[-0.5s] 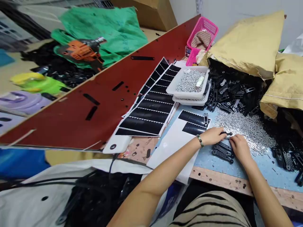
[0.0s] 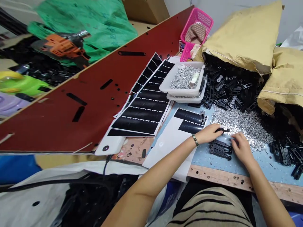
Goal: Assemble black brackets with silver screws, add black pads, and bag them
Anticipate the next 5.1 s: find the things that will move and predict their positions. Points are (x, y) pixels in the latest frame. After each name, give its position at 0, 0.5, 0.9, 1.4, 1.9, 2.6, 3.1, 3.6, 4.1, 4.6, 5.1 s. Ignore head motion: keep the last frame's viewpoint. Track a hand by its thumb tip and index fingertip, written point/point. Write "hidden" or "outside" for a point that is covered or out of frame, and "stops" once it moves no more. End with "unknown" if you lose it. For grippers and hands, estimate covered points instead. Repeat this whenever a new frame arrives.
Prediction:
black plastic bracket: (222, 131) (224, 137) (221, 137) (226, 119) (229, 126) (229, 128) (231, 128) (223, 125) (228, 132) (231, 137) (229, 136)
small black plastic link: hidden hidden hidden (265, 122) (264, 123) (242, 125) (240, 127) (239, 129) (242, 132) stops
left hand: (223, 132)/(222, 134) (224, 138)/(225, 140) (223, 139)/(225, 139) (233, 120)/(234, 120) (234, 130)/(234, 126) (233, 132)/(235, 126) (235, 133)/(233, 129) (227, 130)/(222, 133) (228, 134)/(227, 136) (230, 137)/(232, 138) (229, 135)/(231, 135)
right hand: (232, 140)/(229, 138) (237, 139)/(234, 137) (248, 109)/(254, 108) (255, 124)/(253, 122) (263, 123)/(262, 122) (240, 128)/(240, 124) (235, 128)/(240, 128) (235, 134)/(236, 132) (237, 139)/(237, 135) (236, 143)/(232, 140) (236, 141)/(233, 139)

